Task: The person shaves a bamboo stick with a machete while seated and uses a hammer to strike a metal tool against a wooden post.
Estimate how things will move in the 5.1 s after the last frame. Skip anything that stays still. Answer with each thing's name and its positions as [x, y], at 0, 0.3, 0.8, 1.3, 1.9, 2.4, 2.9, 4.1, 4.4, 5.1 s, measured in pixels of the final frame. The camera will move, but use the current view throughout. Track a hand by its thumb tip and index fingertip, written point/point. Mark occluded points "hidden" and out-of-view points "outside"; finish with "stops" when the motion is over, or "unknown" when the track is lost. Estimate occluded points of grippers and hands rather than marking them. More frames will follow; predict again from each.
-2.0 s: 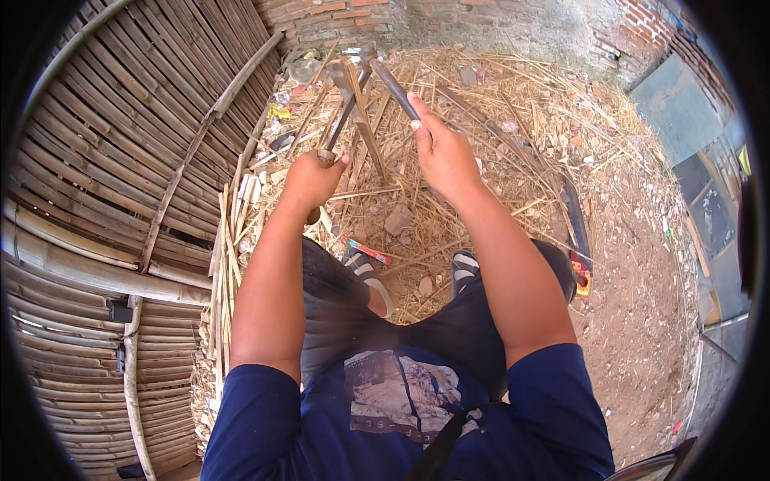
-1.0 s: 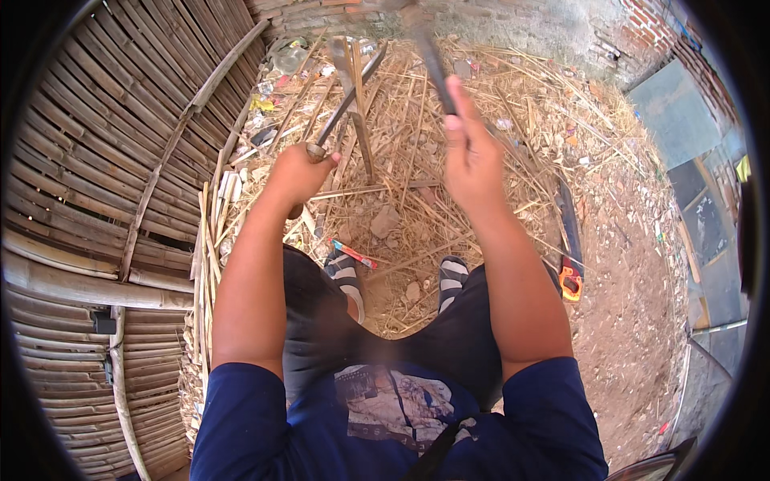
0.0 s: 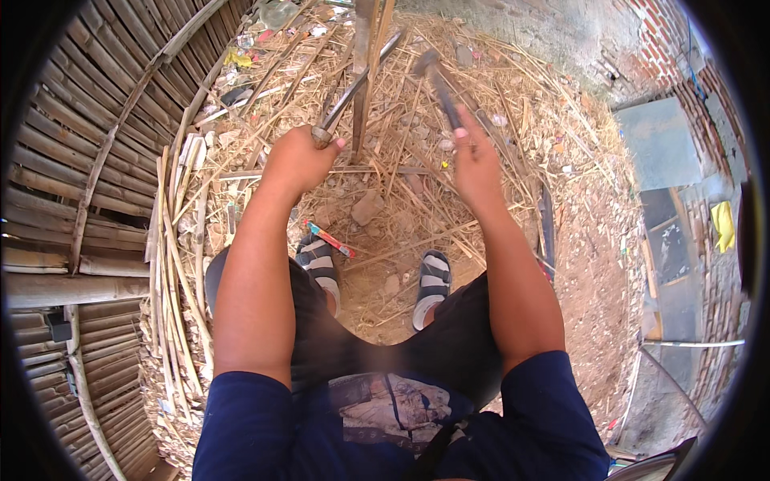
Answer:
dark-handled hammer: [443, 94] [483, 52] [478, 59] [428, 80] [425, 83] [395, 141] [379, 168] [523, 152] [536, 187] [473, 196]
machete with wooden handle: [338, 109] [337, 108] [340, 122] [340, 137] [338, 145] [337, 143] [332, 145] [348, 122] [346, 97] [315, 70]
thin brown bamboo strip: [374, 66] [374, 66] [374, 66] [374, 66] [374, 66] [360, 76] [345, 82] [317, 135] [315, 98] [275, 84]
wide pale bamboo strip: [360, 66] [360, 66] [360, 66] [360, 66] [360, 66] [345, 77] [335, 81] [261, 218] stops
left hand: [343, 144]/[315, 151] [345, 144]/[318, 150] [345, 153]/[319, 159] [341, 167]/[321, 173] [338, 174]/[316, 182] [338, 172]/[315, 181] [335, 173]/[316, 183] [361, 140]/[332, 161] [361, 119]/[332, 140] [331, 93]/[323, 115]
right hand: [459, 132]/[463, 107] [478, 116]/[481, 82] [468, 116]/[472, 82] [438, 121]/[437, 97] [433, 128]/[432, 106] [413, 161]/[413, 145] [394, 173]/[394, 159] [535, 171]/[533, 168] [541, 194]/[537, 198] [517, 166]/[528, 151]

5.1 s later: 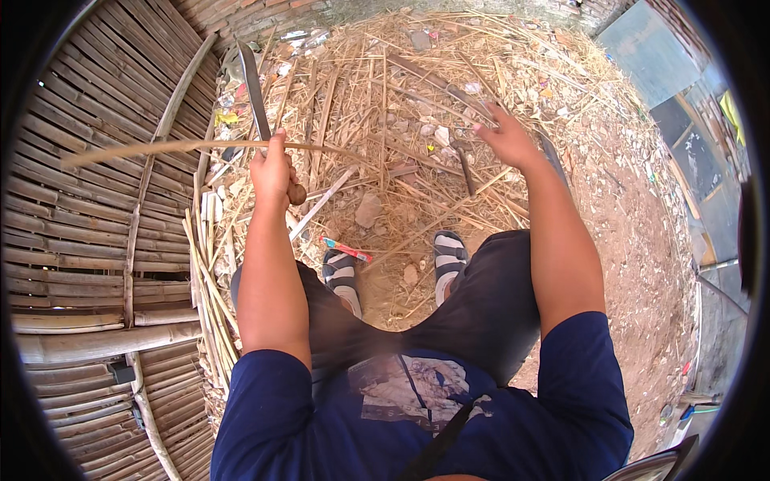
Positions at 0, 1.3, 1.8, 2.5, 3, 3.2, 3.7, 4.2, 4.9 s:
machete with wooden handle: [261, 118] [356, 155] [327, 115] [291, 91] [409, 103] [404, 92] [399, 85] [421, 86] [381, 75]
thin brown bamboo strip: [229, 143] [275, 137] [269, 76] hidden hidden hidden hidden hidden hidden
wide pale bamboo strip: [320, 203] [320, 203] [320, 203] [320, 203] [320, 203] [320, 203] [320, 203] [220, 241] [211, 231]
left hand: [279, 130]/[283, 148] [347, 140]/[371, 149] [293, 115]/[302, 124] [293, 292]/[305, 296] [325, 304]/[343, 308] [332, 309]/[348, 313] [336, 313]/[346, 318] [268, 286]/[254, 276] [240, 279]/[238, 277]
right hand: [473, 125]/[486, 107] [368, 156]/[375, 174] [350, 124]/[351, 144] [348, 86]/[319, 118] [421, 122]/[424, 123] [418, 116]/[421, 119] [413, 94]/[414, 111] [432, 98]/[428, 106] [385, 103]/[385, 103]

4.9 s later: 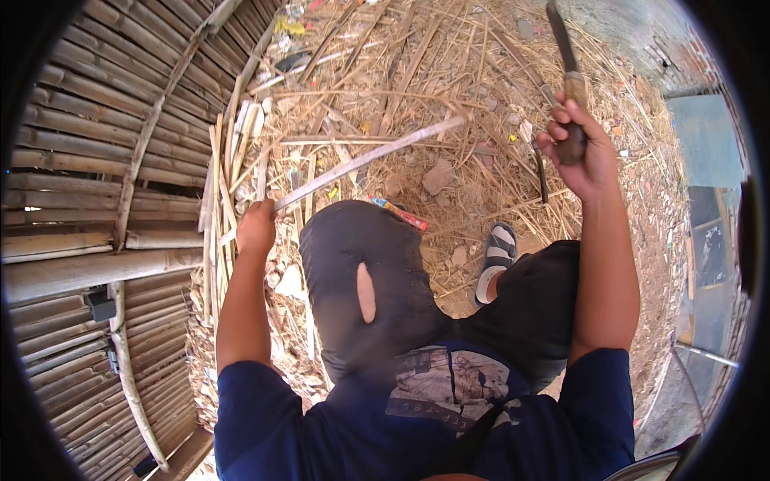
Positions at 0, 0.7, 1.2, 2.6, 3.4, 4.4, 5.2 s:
machete with wooden handle: [571, 72] [592, 97] [613, 103] [497, 120] [478, 122] [457, 171] [442, 177]
wide pale bamboo strip: [349, 166] [205, 68] [595, 51] [485, 65] [379, 103] [406, 109] [354, 114]
left hand: [271, 213]/[269, 210] [88, 179]/[86, 156] [333, 128]/[317, 94] outside [205, 17]/[256, 9] [213, 22]/[264, 13] [204, 4]/outside
right hand: [569, 102]/[556, 97] [578, 138]/[571, 120] [590, 130]/[585, 119] [502, 178]/[504, 151] [488, 167]/[497, 171] [466, 205]/[477, 198] [454, 210]/[461, 207]

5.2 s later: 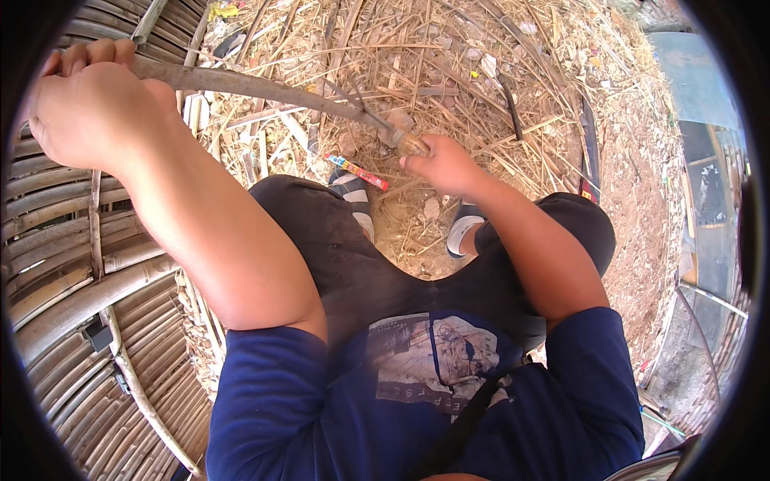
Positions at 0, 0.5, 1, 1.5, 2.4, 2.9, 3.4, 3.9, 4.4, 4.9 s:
machete with wooden handle: [387, 127] [402, 120] [406, 120] [402, 121] [398, 120] [403, 109] [400, 112] [405, 123] [378, 116] [396, 121]
wide pale bamboo strip: [253, 87] [263, 77] [243, 74] [229, 83] [218, 108] [275, 72] [283, 74] [265, 74] [247, 80] [257, 79]
right hand: [405, 163]/[417, 157] [415, 151]/[428, 137] [420, 150]/[435, 140] [417, 153]/[430, 137] [418, 152]/[424, 139] [421, 144]/[431, 136] [418, 147]/[428, 138] [420, 157]/[434, 145] [405, 161]/[414, 145] [412, 158]/[423, 149]

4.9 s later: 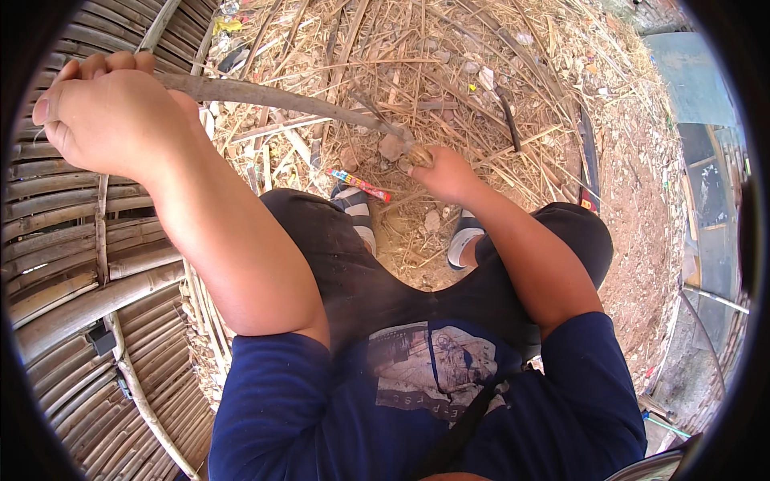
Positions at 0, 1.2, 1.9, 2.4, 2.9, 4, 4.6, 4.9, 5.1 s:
machete with wooden handle: [398, 136] [416, 144] [405, 136] [403, 106] [386, 116] [367, 111] [316, 126] [300, 143] [294, 145]
wide pale bamboo strip: [265, 96] [276, 105] [269, 110] [261, 92] [234, 74] [228, 74] [216, 94] [214, 101] [212, 108]
left hand: [62, 100]/[86, 71] [55, 129]/[82, 93] [59, 133]/[83, 106] unknown
right hand: [414, 172]/[424, 164] [424, 178]/[432, 176] [423, 168]/[430, 158] [412, 154]/[414, 140] [404, 169]/[405, 150] [381, 164]/[389, 152] [337, 168]/[347, 158] [316, 178]/[321, 160] [315, 177]/[319, 157]

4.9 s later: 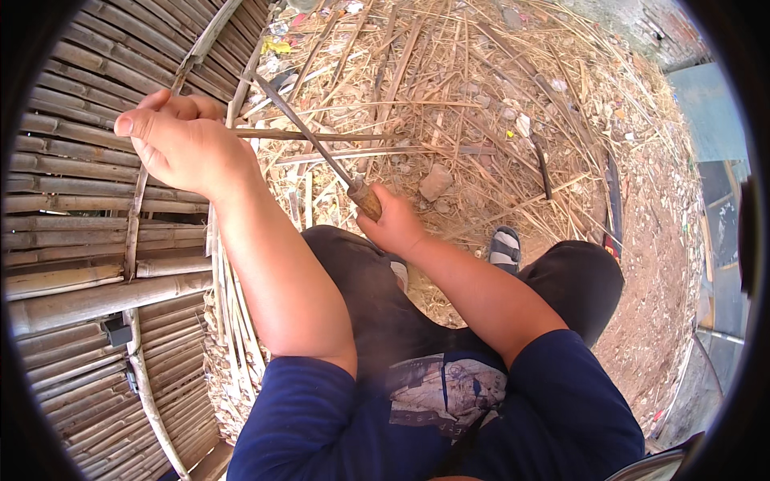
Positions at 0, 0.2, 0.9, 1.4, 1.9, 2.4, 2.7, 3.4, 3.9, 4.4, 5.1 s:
machete with wooden handle: [346, 179] [341, 180] [340, 173] [321, 176] [363, 174] [383, 173] [342, 181] [402, 178] [448, 149] [427, 154] [412, 193]
wide pale bamboo strip: [283, 135] [277, 140] [316, 123] [317, 127] [315, 126] [310, 128] [315, 127] [300, 124] [295, 143] [296, 166] [293, 171]
left hand: [113, 128]/[167, 97] [102, 150]/[157, 114] [104, 121]/[170, 82] [105, 128]/[159, 94] [105, 126]/[161, 89] [103, 136]/[150, 98] [105, 130]/[159, 84] [114, 174]/[149, 114] [94, 144]/[125, 120] [127, 111]/[144, 116] [117, 110]/[141, 125]
right hand: [360, 215]/[365, 197] [359, 214]/[364, 195] [367, 209]/[372, 193] [355, 213]/[360, 197] [373, 204]/[381, 194] [393, 207]/[399, 195] [367, 212]/[374, 198] [404, 208]/[407, 201] [433, 179]/[434, 180] [424, 187]/[425, 183] [416, 224]/[428, 211]

